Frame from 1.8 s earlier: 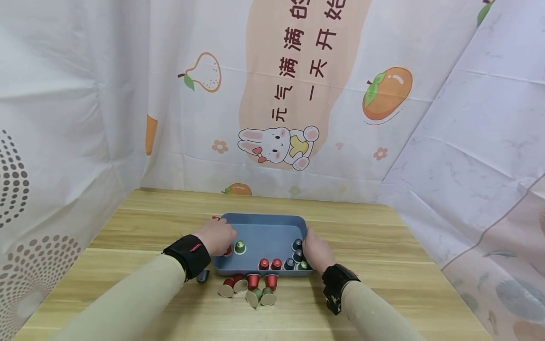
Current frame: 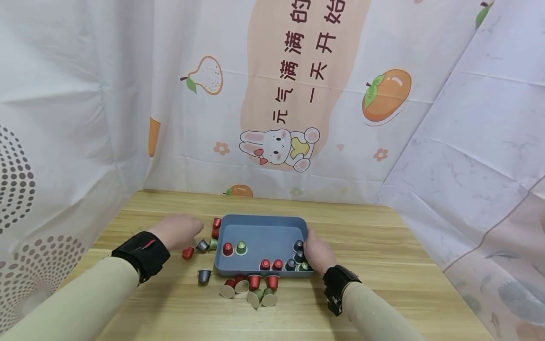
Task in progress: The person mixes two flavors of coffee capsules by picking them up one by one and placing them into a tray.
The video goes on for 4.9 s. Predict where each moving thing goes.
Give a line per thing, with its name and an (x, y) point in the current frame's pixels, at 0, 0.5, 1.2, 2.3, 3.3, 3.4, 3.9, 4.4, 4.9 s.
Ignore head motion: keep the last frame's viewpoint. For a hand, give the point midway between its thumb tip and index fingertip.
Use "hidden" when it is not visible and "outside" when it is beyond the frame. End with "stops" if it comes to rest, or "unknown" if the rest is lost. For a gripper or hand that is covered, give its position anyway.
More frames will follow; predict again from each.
red coffee capsule: (188, 253) (188, 253) hidden (187, 244) (186, 227) (188, 226) (210, 225) (229, 230) (247, 241)
left hand: (198, 244) (194, 251) (194, 254) (192, 242) (193, 225) (195, 226) (212, 229) (233, 233) (252, 242)

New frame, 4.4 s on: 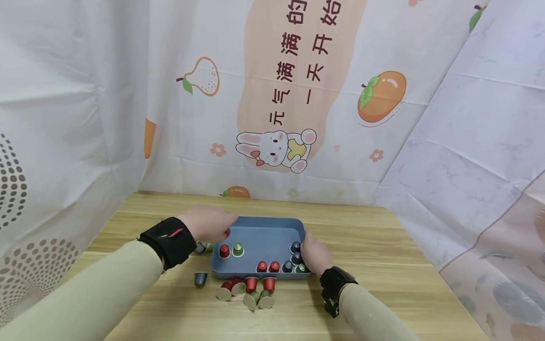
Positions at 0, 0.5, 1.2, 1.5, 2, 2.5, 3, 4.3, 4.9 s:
red coffee capsule: (227, 232) (244, 243) (242, 257) (242, 258) stops
left hand: (230, 235) (249, 244) (247, 257) (246, 258) (244, 257) (243, 258) (244, 255) (208, 246) (203, 251)

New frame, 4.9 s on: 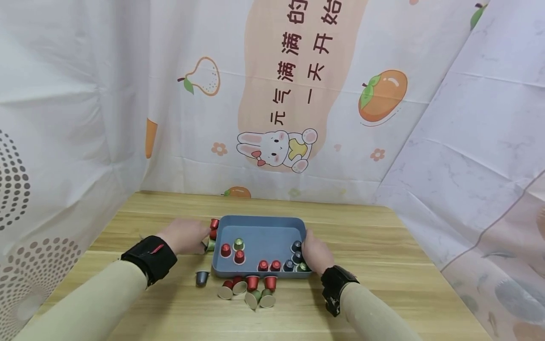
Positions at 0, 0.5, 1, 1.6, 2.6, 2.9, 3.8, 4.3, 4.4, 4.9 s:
dark gray coffee capsule: (204, 245) (203, 245) (204, 246) (204, 247) hidden hidden (205, 233) (207, 224) (209, 221) (225, 225)
left hand: (204, 250) (205, 253) (204, 256) (205, 255) (203, 253) (202, 254) (209, 236) (210, 227) (211, 226) (228, 230)

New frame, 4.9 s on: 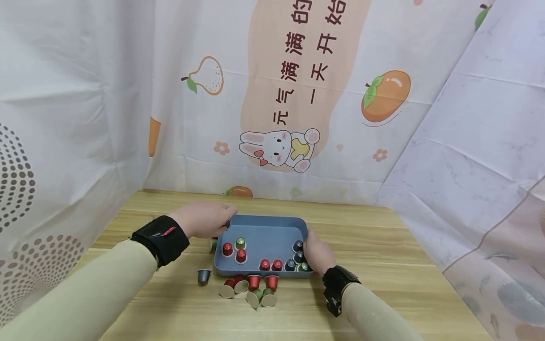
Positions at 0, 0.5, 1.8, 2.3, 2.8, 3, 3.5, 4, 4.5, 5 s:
dark gray coffee capsule: (227, 224) (246, 234) (253, 261) stops
left hand: (230, 229) (250, 238) (257, 262) (256, 261) (245, 256) (238, 254) (218, 255) (204, 268) (205, 278) (213, 278)

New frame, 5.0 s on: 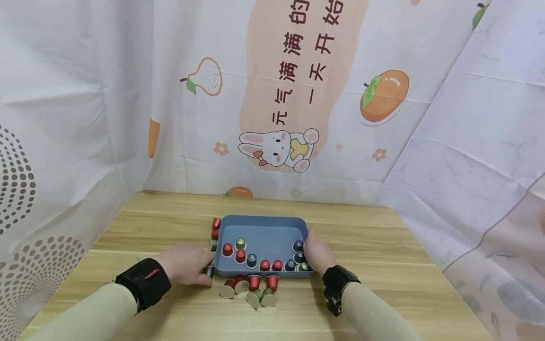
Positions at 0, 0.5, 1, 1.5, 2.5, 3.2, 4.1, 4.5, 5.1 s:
dark gray coffee capsule: (209, 272) (205, 268) (203, 264) (200, 250) (233, 250) (232, 261) (229, 262) stops
left hand: (213, 279) (210, 272) (208, 268) (209, 248) (237, 252) (237, 262) (233, 262) (224, 250) (214, 245)

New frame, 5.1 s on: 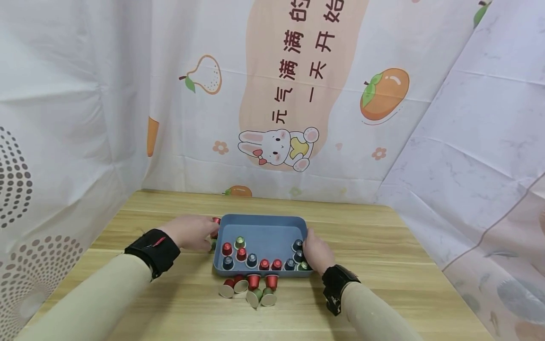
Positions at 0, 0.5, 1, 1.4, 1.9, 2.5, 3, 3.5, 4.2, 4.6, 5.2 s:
green coffee capsule: (214, 245) (214, 243) (212, 245) (208, 252) (207, 249) (214, 227) (221, 212) (229, 214) (231, 230) (230, 237) (228, 240)
left hand: (213, 244) (217, 247) (215, 250) (208, 258) (209, 253) (219, 230) (224, 220) (233, 219) (234, 233) stops

